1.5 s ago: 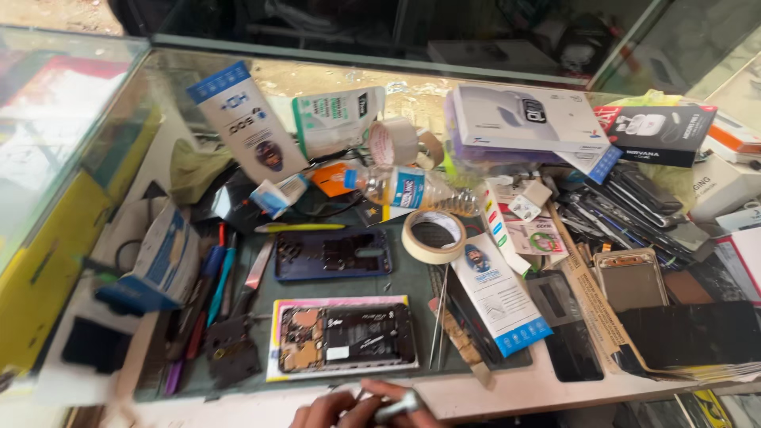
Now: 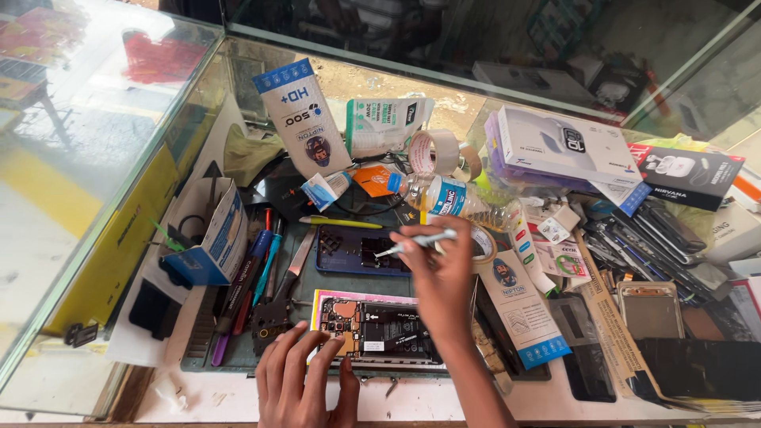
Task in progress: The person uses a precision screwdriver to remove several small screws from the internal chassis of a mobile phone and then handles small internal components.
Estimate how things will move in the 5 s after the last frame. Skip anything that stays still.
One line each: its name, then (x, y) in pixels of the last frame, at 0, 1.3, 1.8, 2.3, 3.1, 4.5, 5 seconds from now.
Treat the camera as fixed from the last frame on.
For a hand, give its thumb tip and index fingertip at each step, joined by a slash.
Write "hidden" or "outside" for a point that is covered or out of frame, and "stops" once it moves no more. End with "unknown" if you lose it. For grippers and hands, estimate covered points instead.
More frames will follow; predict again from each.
grey precision screwdriver: (419, 241) (476, 374) (460, 410) (490, 422) (466, 295) (443, 275) (440, 279)
left hand: (340, 366)/(337, 342) (372, 382)/(387, 373) (372, 385)/(385, 379) (424, 410)/(418, 396) (418, 380)/(409, 343) (419, 395)/(422, 353) (432, 407)/(425, 356)
right hand: (406, 244)/(427, 224) (471, 375)/(524, 334) (528, 387)/(454, 390) (535, 403)/(468, 384) (451, 304)/(488, 271) (426, 285)/(445, 243) (425, 291)/(432, 246)

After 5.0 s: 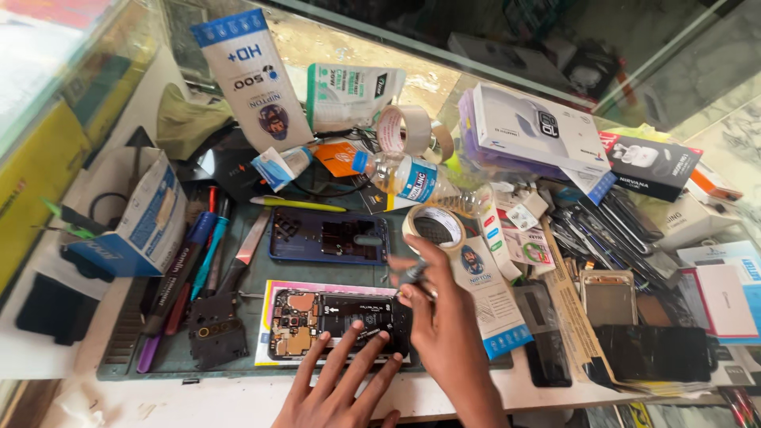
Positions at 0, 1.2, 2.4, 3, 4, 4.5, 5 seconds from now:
grey precision screwdriver: (414, 275) (423, 278) (420, 280) (414, 270) (373, 237) (357, 231) (390, 241)
left hand: (395, 412)/(390, 357) outside/(387, 355) (397, 416)/(382, 351) (400, 420)/(384, 351) (375, 370)/(380, 354) (379, 373)/(379, 357) (396, 414)/(383, 355)
right hand: (396, 288)/(407, 237) (403, 284)/(421, 248) (401, 287)/(419, 240) (393, 284)/(416, 234) (363, 251)/(392, 222) (344, 237)/(364, 214) (377, 246)/(409, 221)

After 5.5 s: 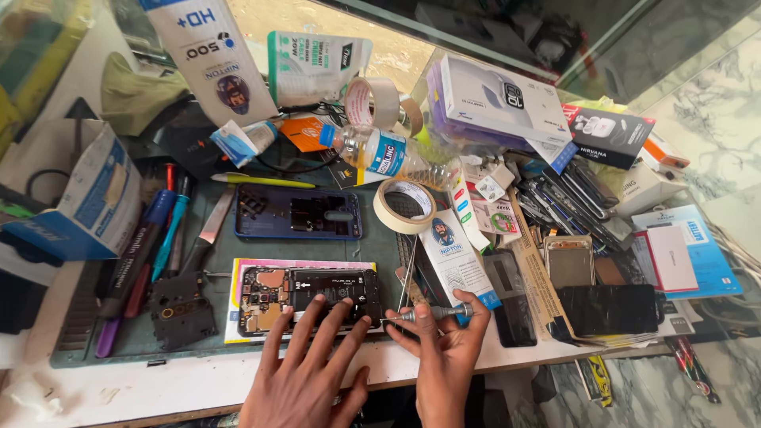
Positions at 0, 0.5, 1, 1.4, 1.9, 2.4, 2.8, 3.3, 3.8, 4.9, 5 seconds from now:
grey precision screwdriver: (433, 314) (419, 311) (422, 314) (422, 319) (419, 318) (420, 317) (422, 317) (420, 316) (419, 318) (421, 320) (415, 323)
left hand: (363, 375)/(361, 316) (359, 368)/(354, 307) (360, 369)/(351, 310) (364, 367)/(344, 306) (364, 366)/(344, 305) (363, 370)/(352, 311) (361, 368)/(352, 317) (362, 367)/(352, 324) (361, 368)/(362, 317) stops
right hand: (421, 306)/(450, 294) (402, 306)/(439, 286) (408, 312)/(443, 296) (408, 313)/(440, 302) (406, 314)/(441, 305) (407, 313)/(443, 304) (407, 313)/(442, 307) (405, 313)/(440, 310) (403, 316)/(439, 311) (397, 318)/(439, 315) (391, 324)/(431, 316)

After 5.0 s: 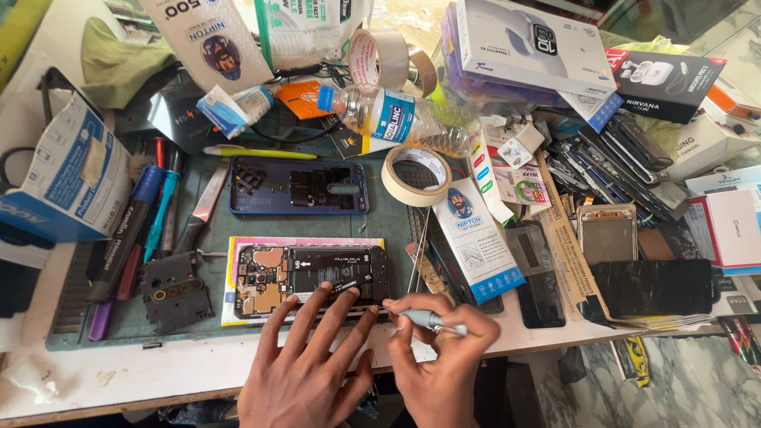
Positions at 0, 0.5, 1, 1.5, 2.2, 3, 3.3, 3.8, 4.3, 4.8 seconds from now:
grey precision screwdriver: (424, 319) (399, 304) (414, 309) (401, 305) (404, 304) (399, 299) (409, 295) (406, 296) (410, 311) (379, 225)
left hand: (364, 358)/(364, 311) (359, 356)/(344, 292) (351, 355)/(346, 305) (349, 350)/(346, 303) (349, 350)/(347, 301) (344, 349)/(344, 306) (345, 350)/(346, 307) (346, 354)/(344, 307) (350, 360)/(349, 314) (351, 343)/(355, 322)
right hand: (398, 319)/(443, 312) (386, 314)/(399, 270) (387, 316)/(421, 272) (390, 304)/(403, 255) (374, 299)/(406, 262) (384, 303)/(401, 262) (387, 299)/(416, 257) (395, 308)/(413, 262) (395, 314)/(426, 279) (359, 237)/(403, 210)

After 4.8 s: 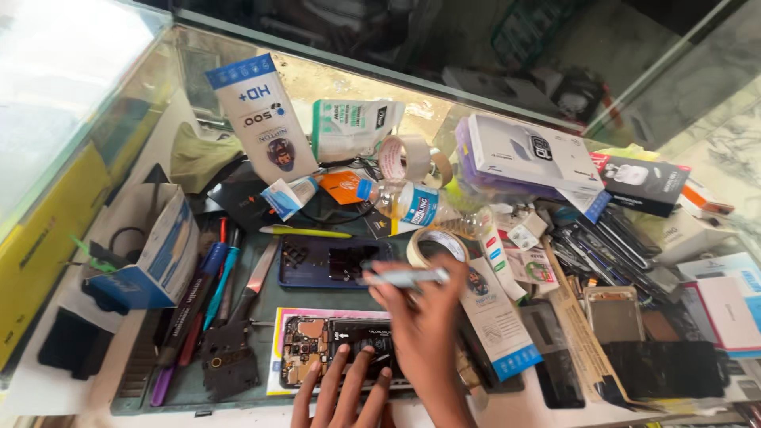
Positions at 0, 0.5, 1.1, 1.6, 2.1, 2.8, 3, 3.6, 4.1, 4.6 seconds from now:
grey precision screwdriver: (405, 277) (357, 247) (385, 239) (476, 347) (457, 348) (457, 347) (457, 348) (454, 349) (453, 348) (460, 348)
left hand: (380, 384)/(383, 364) (370, 387)/(377, 366) (376, 392)/(379, 359) (379, 392)/(381, 356) (385, 390)/(383, 349) (383, 390)/(383, 347) (383, 390)/(383, 347) (384, 394)/(384, 349) (390, 400)/(398, 348) (390, 407)/(410, 351)
right hand: (389, 287)/(424, 265) (345, 257)/(367, 239) (367, 245)/(399, 228) (458, 338)/(497, 331) (437, 341)/(477, 332) (438, 346)/(477, 333) (441, 345)/(478, 334) (437, 344)/(474, 334) (436, 345)/(473, 332) (443, 343)/(480, 335)

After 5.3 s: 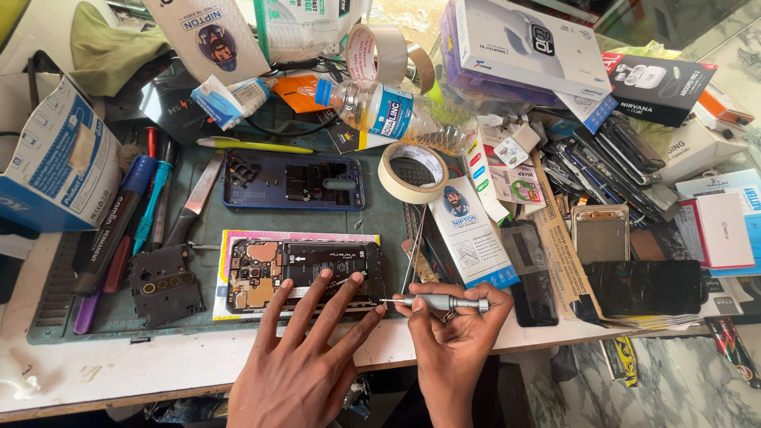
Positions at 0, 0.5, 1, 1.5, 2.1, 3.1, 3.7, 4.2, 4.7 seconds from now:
grey precision screwdriver: (439, 302) (442, 303) (438, 304) (405, 300) (400, 288) (405, 301) stops
right hand: (418, 300)/(464, 286) (421, 299)/(470, 288) (416, 304)/(464, 290) (390, 311)/(413, 285) (368, 291)/(379, 242) (406, 323)/(401, 274) (401, 310)/(395, 259) (396, 304)/(407, 262) (399, 320)/(407, 265)

